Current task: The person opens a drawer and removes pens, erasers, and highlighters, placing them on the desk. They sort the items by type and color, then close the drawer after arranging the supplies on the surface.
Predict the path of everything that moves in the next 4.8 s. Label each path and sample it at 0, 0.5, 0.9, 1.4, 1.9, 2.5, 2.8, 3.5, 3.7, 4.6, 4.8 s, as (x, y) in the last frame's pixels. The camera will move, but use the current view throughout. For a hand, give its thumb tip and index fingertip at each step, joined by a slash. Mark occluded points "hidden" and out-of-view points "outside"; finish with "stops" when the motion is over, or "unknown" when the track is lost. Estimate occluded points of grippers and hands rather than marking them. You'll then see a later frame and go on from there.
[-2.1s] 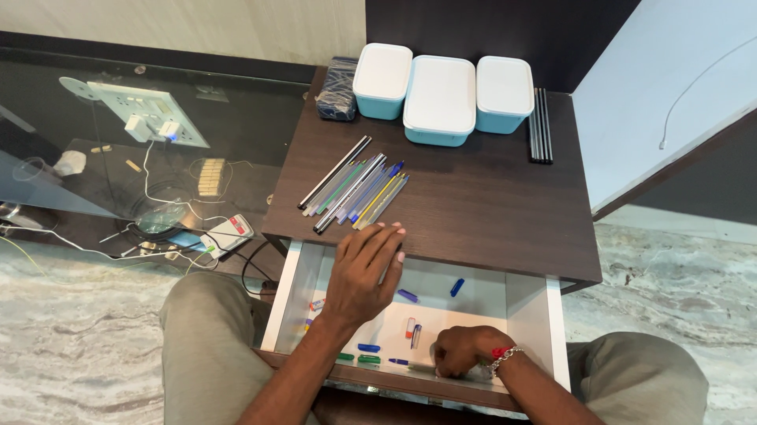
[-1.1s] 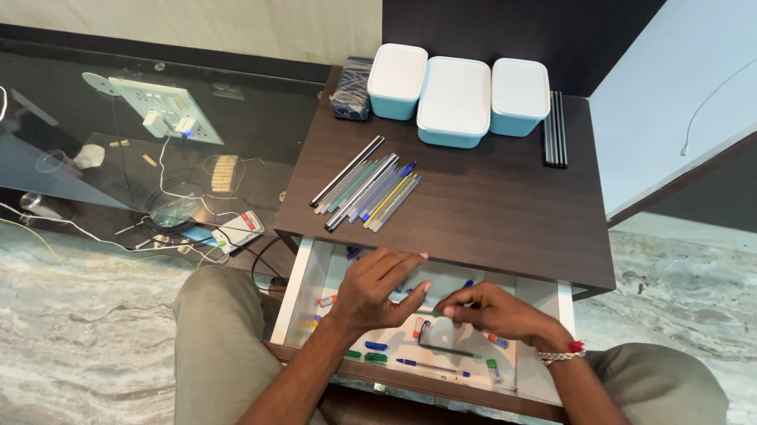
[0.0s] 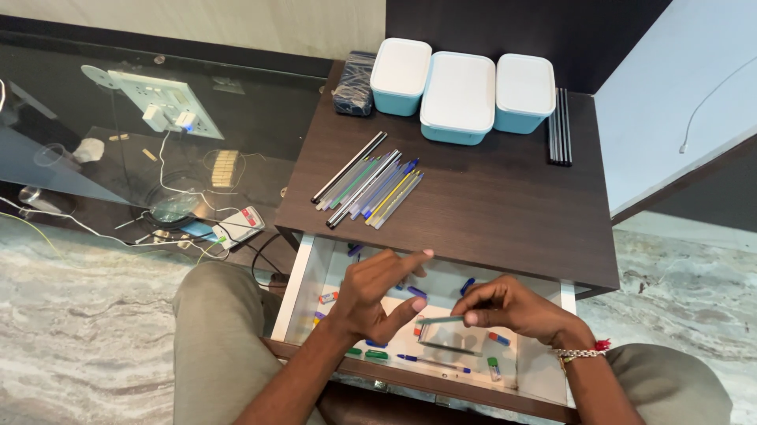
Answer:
green translucent pen: (447, 319) (456, 228) (463, 229) (404, 211) stops
green translucent pen: (450, 348) (450, 348) (450, 348) (450, 348) (450, 348) (432, 366) (439, 372) (449, 376) (449, 375) (442, 332) (444, 323)
clear pen with blue ends: (433, 364) (433, 364) (433, 364) (433, 364) (433, 364) (433, 364) (438, 372) (448, 377) (451, 378) (433, 337) (437, 326)
left hand: (423, 299)/(425, 255) (449, 299)/(443, 274) (445, 293)/(445, 265) (437, 286)/(435, 246) (414, 259)/(399, 226) (419, 266)/(421, 253) (415, 271)/(421, 257) (412, 271)/(419, 259) (411, 271)/(418, 259) (428, 299)/(426, 284) (427, 317)/(426, 295)
right hand: (466, 321)/(455, 319) (470, 259)/(473, 251) (451, 260)/(460, 230) (449, 267)/(447, 251) (442, 317)/(435, 312) (440, 376)/(439, 359) (451, 378)/(450, 371) (460, 375)/(459, 374) (461, 376)/(457, 374) (441, 343)/(438, 339) (444, 333)/(438, 328)

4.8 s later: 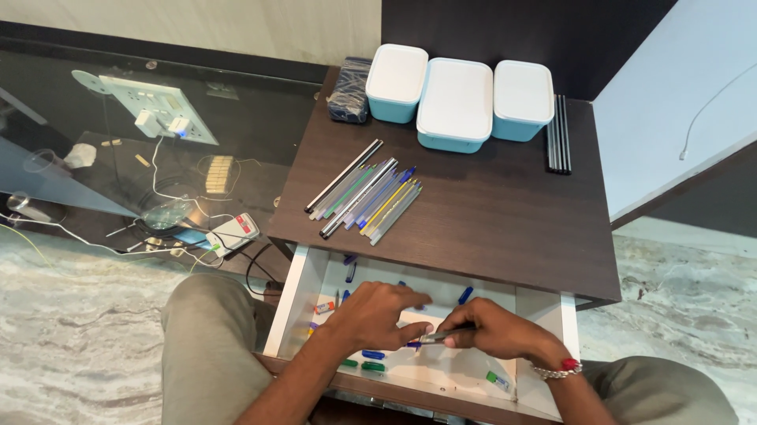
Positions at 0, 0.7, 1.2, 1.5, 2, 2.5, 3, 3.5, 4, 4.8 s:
green translucent pen: (442, 335) (467, 302) (449, 325) (475, 303) (471, 303) (434, 296) (454, 302) (504, 282) (495, 277) (449, 261)
clear pen with blue ends: (435, 340) (444, 319) (431, 251) (428, 271) (444, 241) (430, 227) (419, 224) (404, 215) stops
left hand: (425, 328)/(423, 306) (409, 312)/(404, 311) (390, 264)/(387, 257) (391, 263)/(390, 258) (406, 269)/(371, 215) (424, 303)/(431, 256) (424, 284)/(427, 252) (440, 302)/(433, 264) (454, 311)/(448, 291) (428, 283)/(427, 273)
right hand: (443, 344)/(436, 339) (463, 311)/(455, 309) (441, 339)/(451, 334) (445, 286)/(477, 257) (451, 270)/(462, 255) (419, 278)/(431, 240) (430, 279)/(438, 247) (498, 272)/(463, 270) (515, 257)/(466, 265) (499, 255)/(441, 275)

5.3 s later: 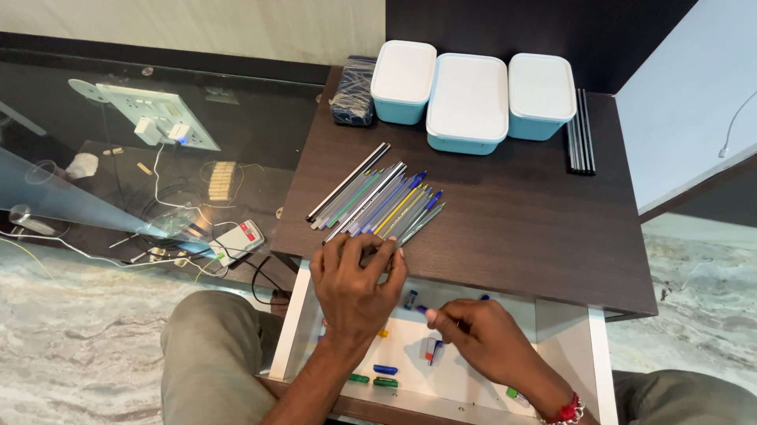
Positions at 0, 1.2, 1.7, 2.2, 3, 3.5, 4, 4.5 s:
green translucent pen: hidden hidden hidden (354, 355) (372, 352) (368, 339) (425, 328) (456, 335)
left hand: (396, 254)/(390, 243) (427, 320)/(419, 315) (346, 328)/(355, 314) (355, 353)/(351, 349) (373, 355)/(357, 332) (369, 345)/(357, 348) (423, 340)/(418, 338) (382, 314)/(376, 273)
right hand: (427, 318)/(439, 338) (509, 407)/(513, 391) (455, 343)/(458, 348) (452, 349)/(456, 347) (457, 348)/(460, 343) (450, 344)/(453, 339) (420, 336)/(420, 338) (449, 347)/(435, 327)

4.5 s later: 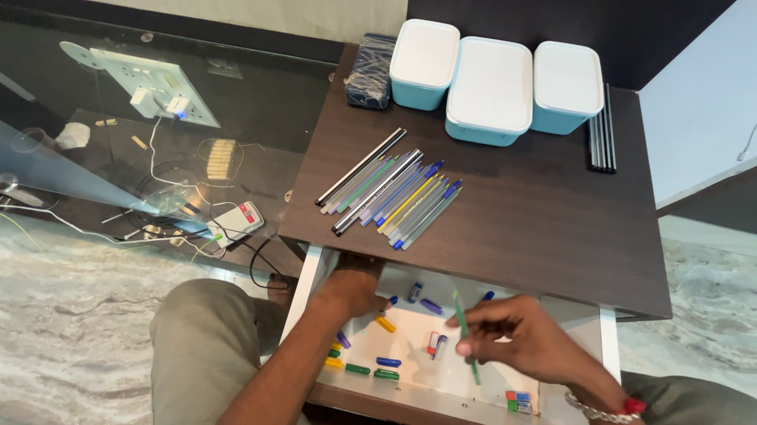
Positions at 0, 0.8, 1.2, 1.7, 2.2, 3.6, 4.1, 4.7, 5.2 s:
green translucent pen: (466, 336) (451, 225) stops
green and white eraser: (519, 407) (519, 407) (519, 407) (519, 407) (519, 407) (519, 407) (519, 407) (508, 393) (529, 345)
green pen cap: (357, 369) (357, 369) (357, 369) (357, 369) (357, 369) (357, 369) (389, 366) (403, 369) (403, 369)
green pen cap: (386, 374) (386, 374) (386, 374) (386, 374) (386, 374) (386, 374) (415, 374) (426, 376) (426, 376)
left hand: (386, 307)/(381, 264) (380, 309)/(360, 304) (377, 313)/(365, 272) (373, 310)/(369, 255) (374, 283)/(367, 253) (370, 325)/(367, 304) (365, 367)/(387, 364) (362, 337)/(362, 332) (382, 315)/(384, 294)
right hand: (461, 350)/(445, 328) (467, 242)/(490, 217) (482, 323)/(491, 325) (474, 266)/(486, 268) (355, 277)/(357, 264) (489, 382)/(500, 363) (497, 393)/(486, 388) (504, 386)/(504, 372) (504, 402)/(502, 391)

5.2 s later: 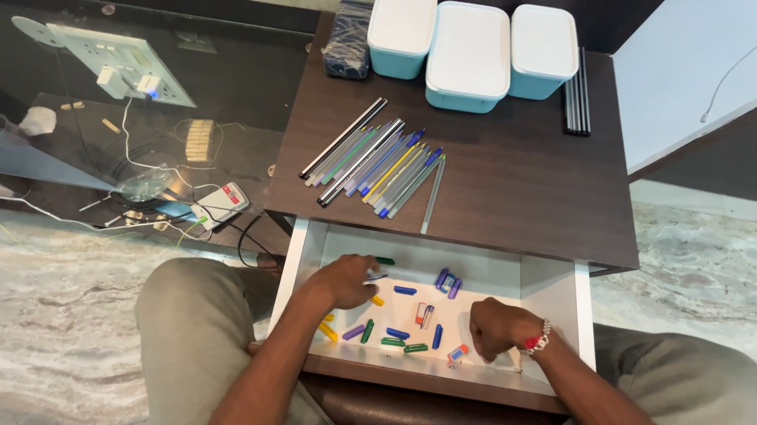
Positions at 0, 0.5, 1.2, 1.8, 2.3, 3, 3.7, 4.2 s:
green and white eraser: (513, 306) (542, 225) (554, 194) stops
orange and white eraser: hidden hidden (361, 295) (427, 294) (526, 200) stops
orange and white eraser: (421, 314) (421, 314) (421, 314) (421, 314) (421, 314) (422, 312) (448, 302) (462, 263)
left hand: (371, 290)/(372, 270) (333, 295)/(338, 280) (344, 297)/(351, 288) (416, 300)/(427, 287) (414, 310)/(436, 280) (413, 310)/(424, 305) (439, 316)/(443, 309) (460, 277)/(438, 267)
right hand: (491, 363)/(488, 354) (540, 233)/(533, 213) (471, 280)/(472, 277) (427, 304)/(429, 293) (525, 213)/(538, 209) (498, 226)/(511, 228) (490, 240)/(502, 230) (458, 296)/(466, 252)

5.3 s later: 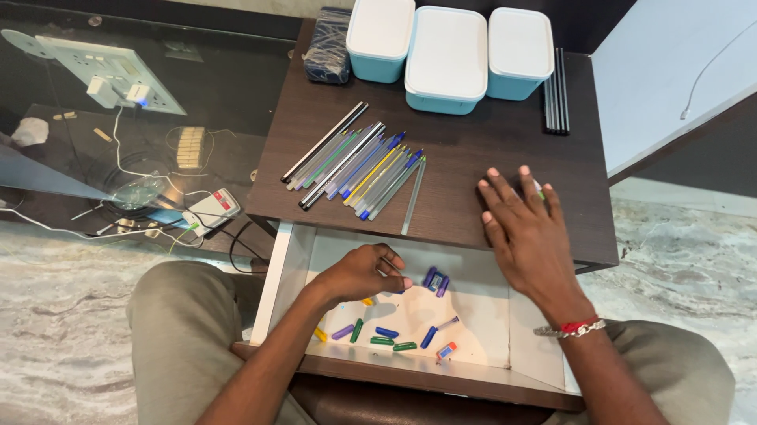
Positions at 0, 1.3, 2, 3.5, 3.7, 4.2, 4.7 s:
green and white eraser: (538, 190) (549, 155) stops
orange and white eraser: (446, 351) (446, 351) (441, 333) (513, 154) stops
left hand: (412, 288)/(397, 269) (390, 268)/(379, 258) (386, 281)/(381, 265) (390, 291)/(391, 274) (390, 288)/(388, 272) (368, 298)/(367, 280) (366, 298)/(366, 275)
right hand: (485, 217)/(483, 184) (463, 329)/(445, 325) (450, 341)/(437, 330) (503, 167)/(518, 167) (470, 201)/(488, 206) (435, 298)/(437, 283) (436, 292)/(432, 277)

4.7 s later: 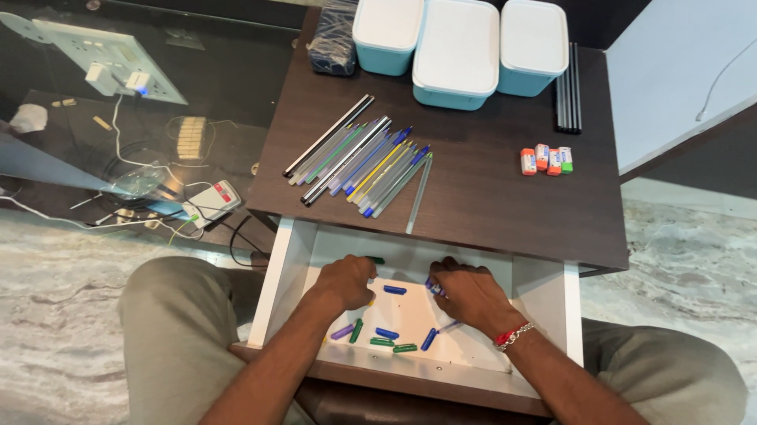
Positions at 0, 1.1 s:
blue and white eraser: (436, 287) (527, 161)
left hand: (369, 300)/(369, 276) (374, 319)/(375, 263)
right hand: (441, 296)/(438, 281) (528, 178)/(555, 153)

